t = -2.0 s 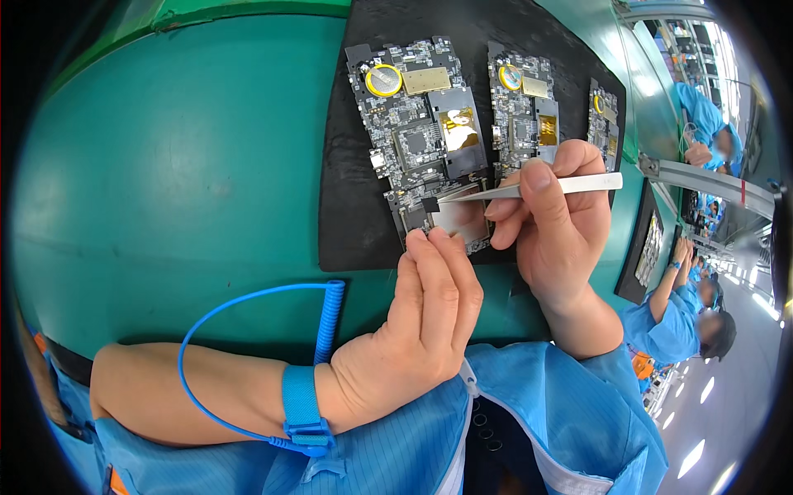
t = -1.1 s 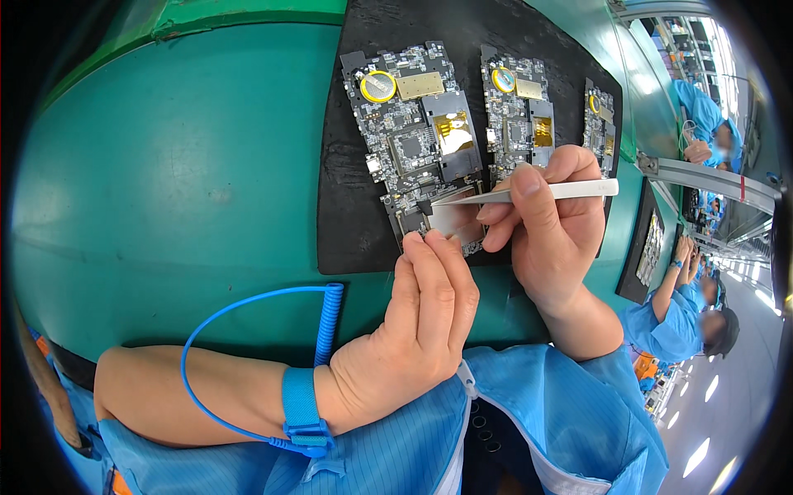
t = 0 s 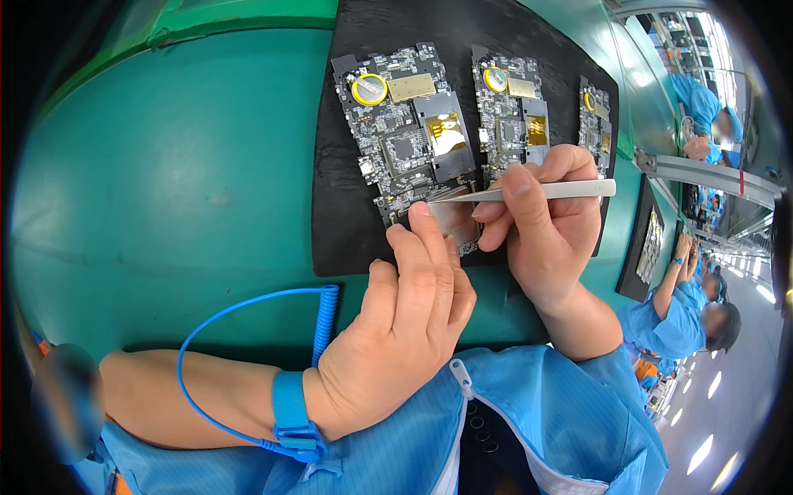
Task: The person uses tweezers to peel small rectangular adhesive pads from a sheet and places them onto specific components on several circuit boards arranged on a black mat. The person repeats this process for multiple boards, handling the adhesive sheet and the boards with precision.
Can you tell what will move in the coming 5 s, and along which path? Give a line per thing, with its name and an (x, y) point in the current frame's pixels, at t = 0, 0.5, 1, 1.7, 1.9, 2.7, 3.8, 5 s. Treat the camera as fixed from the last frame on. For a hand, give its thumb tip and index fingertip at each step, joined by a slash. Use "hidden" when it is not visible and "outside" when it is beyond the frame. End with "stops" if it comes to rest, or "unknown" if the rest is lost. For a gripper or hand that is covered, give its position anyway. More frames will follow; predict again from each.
metal tweezers: (525, 193) (533, 228) (518, 254) (602, 191) (611, 183) hidden (651, 296) (640, 290)
black mat with three circuit boards: (468, 136) (468, 136) (468, 136) (468, 136) (472, 136) (635, 239) (676, 273) (676, 273)
clear sheet of black adhesive pads: hidden hidden hidden (562, 275) (562, 275) (562, 275) (485, 236) (523, 251)
left hand: (422, 265)/(431, 256) (427, 283)/(429, 245) (432, 291)/(427, 243) (337, 184)/(297, 120) (314, 118)/(297, 126) (636, 245)/(630, 240) (459, 153)/(460, 148) (487, 169)/(487, 158)
right hand: (517, 176)/(538, 168) (508, 218)/(540, 220) (482, 243)/(501, 254) (630, 218)/(619, 199) (601, 199)/(588, 182) (653, 274)/(654, 273) (665, 293)/(651, 292) (623, 296)/(624, 290)

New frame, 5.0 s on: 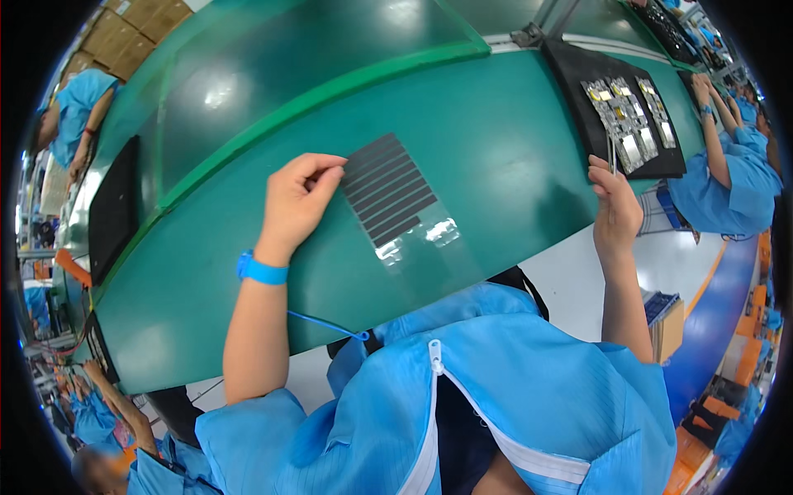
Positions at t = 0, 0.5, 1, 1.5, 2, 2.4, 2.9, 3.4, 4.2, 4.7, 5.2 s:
metal tweezers: (613, 158) (595, 168) (577, 176) (580, 206) (475, 161) (409, 141) hidden hidden hidden hidden (458, 76)
clear sheet of black adhesive pads: (399, 205) (396, 219) (406, 223) (410, 204) (357, 272) (199, 197) stops
left hand: (335, 173)/(337, 165) (362, 179)/(362, 166) (391, 184)/(362, 141) (383, 163)/(371, 153) (381, 329)/(398, 313) (453, 360)/(461, 316) (361, 485)/(365, 433) (118, 390)/(169, 379) (192, 367)/(209, 363) (192, 341)/(210, 344) (198, 342)/(215, 348)
right hand: (596, 179)/(595, 171) (611, 143)/(617, 133) (572, 154)/(559, 129) (559, 221)/(567, 201) (425, 248)/(433, 192) (399, 159)/(386, 123) (423, 179)/(399, 162) (426, 172)/(401, 158) (480, 80)/(472, 66) (438, 61)/(437, 70) (458, 54)/(445, 77)

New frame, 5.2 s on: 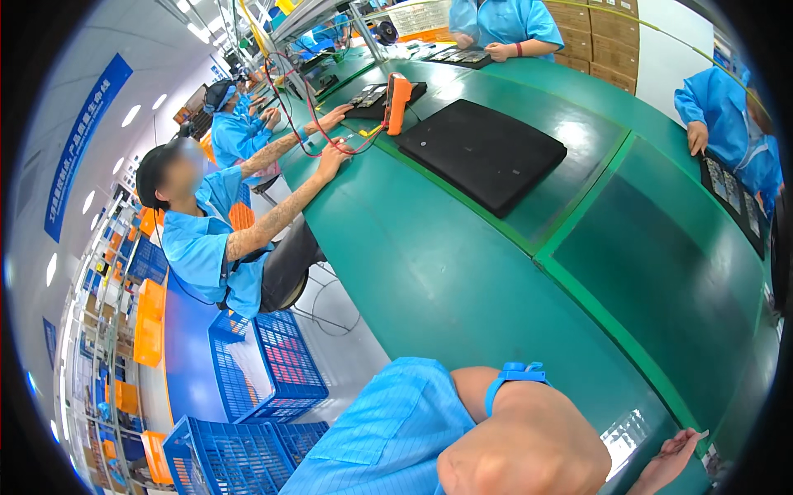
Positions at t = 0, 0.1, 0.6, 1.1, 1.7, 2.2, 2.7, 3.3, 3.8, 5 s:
metal tweezers: (685, 443) (682, 447) (681, 441) (680, 438) hidden hidden (680, 441) (686, 421) (646, 475) (640, 476)
left hand: (522, 487)/(518, 493) (517, 488)/(512, 494) (514, 490)/outside (573, 433)/(569, 470) outside (644, 461)/(647, 463) outside/(593, 490) (626, 426)/(644, 418) (563, 485)/(604, 465) (569, 487)/(604, 477)
right hand: (700, 435)/(684, 434) (704, 436)/(685, 436) (689, 432)/(685, 433) (689, 432)/(688, 423) (692, 434)/(690, 425) (692, 437)/(689, 429) (692, 435)/(690, 426) (696, 420)/(688, 411) (645, 466)/(645, 468) (637, 463)/(639, 470)

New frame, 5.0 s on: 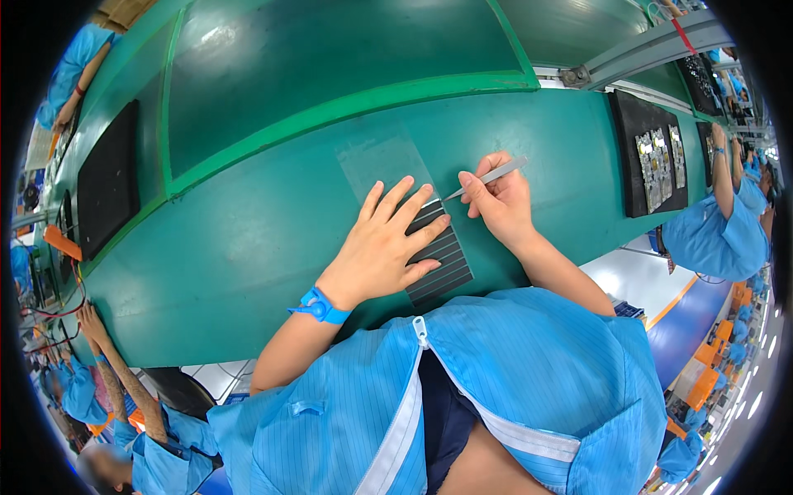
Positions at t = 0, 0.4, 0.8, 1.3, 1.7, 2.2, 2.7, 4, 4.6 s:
metal tweezers: (487, 178) (486, 176) (506, 122) (531, 105) (542, 112) (478, 97) (471, 92) (477, 109) (472, 116)
black mat with three circuit boards: hidden hidden hidden (337, 7) (359, 130) (356, 139) stops
small black adhesive pad: hidden hidden (458, 137) (490, 102) (505, 107) (425, 117) (422, 120) stops
left hand: (433, 263)/(448, 222) (432, 264)/(448, 223) (427, 259)/(441, 213) (317, 86)/(314, 84) (319, 249)/(314, 226) (432, 160)/(437, 135) (433, 168)/(436, 145) stops
right hand: (463, 176)/(479, 176) (464, 173)/(478, 171) (500, 107)/(508, 115) (531, 91)/(533, 100) (545, 97)/(546, 107) (467, 83)/(478, 85) (456, 83)/(466, 85) (456, 106)/(473, 99) (448, 112)/(465, 106)

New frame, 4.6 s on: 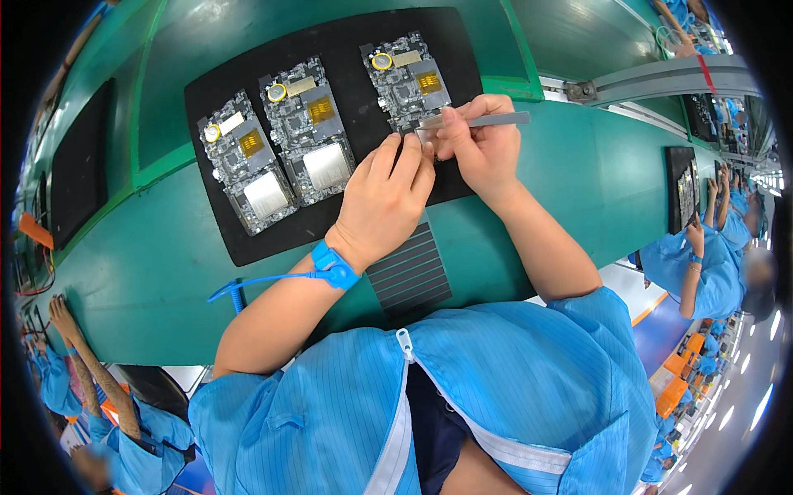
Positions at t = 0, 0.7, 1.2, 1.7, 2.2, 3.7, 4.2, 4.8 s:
metal tweezers: (471, 123) (500, 156) (473, 202) (473, 198) (393, 130) (385, 139) (369, 154) (470, 222)
small black adhesive pad: hidden hidden (416, 216) (415, 217) (321, 148) hidden (312, 153) (312, 153)
left hand: (418, 177)/(423, 151) (412, 191)/(430, 165) (399, 262)/(405, 241) (400, 260)/(406, 245) (344, 225)/(331, 179) (344, 227)/(334, 180) (346, 228)/(333, 180) (378, 286)/(394, 252)
right hand: (445, 115)/(464, 110) (490, 144)/(505, 145) (450, 198)/(469, 191) (451, 191)/(469, 190) (373, 118)/(398, 116) (364, 127)/(386, 129) (337, 152)/(360, 144) (450, 211)/(472, 213)

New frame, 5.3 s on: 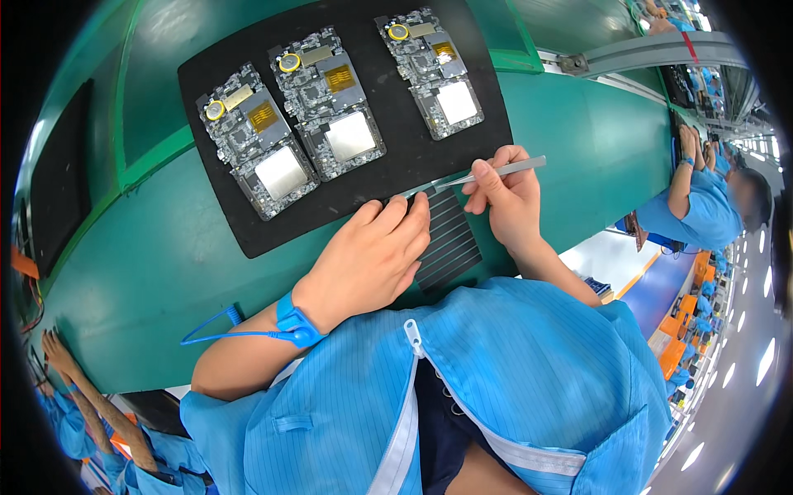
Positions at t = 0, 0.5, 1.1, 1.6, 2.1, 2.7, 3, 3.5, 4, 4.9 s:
metal tweezers: (492, 173) (490, 170) (332, 116) (321, 130) (323, 131) (324, 129) (325, 132) (326, 144) (318, 163) (545, 131)
black mat with three circuit boards: (344, 120) (344, 120) (344, 120) (344, 120) (344, 120) (344, 120) (344, 120) (344, 120) (344, 120) (396, 128)
small black adhesive pad: (430, 192) (432, 190) (266, 156) (258, 170) (259, 170) (258, 167) (258, 168) (258, 169) (258, 169) hidden
left hand: (409, 263)/(423, 219) (412, 262)/(424, 220) (331, 228)/(295, 184) (336, 228)/(298, 184) (336, 228)/(297, 185) (334, 228)/(303, 187) (334, 231)/(305, 190) (332, 234)/(297, 186) (327, 229)/(294, 188) (243, 180)/(242, 203)
right hand: (479, 164)/(493, 164) (478, 162)/(491, 163) (314, 106)/(339, 101) (297, 127)/(324, 118) (297, 129)/(325, 121) (297, 129)/(322, 122) (296, 132)/(320, 125) (299, 147)/(322, 131) (283, 167)/(303, 153) (530, 142)/(526, 119)

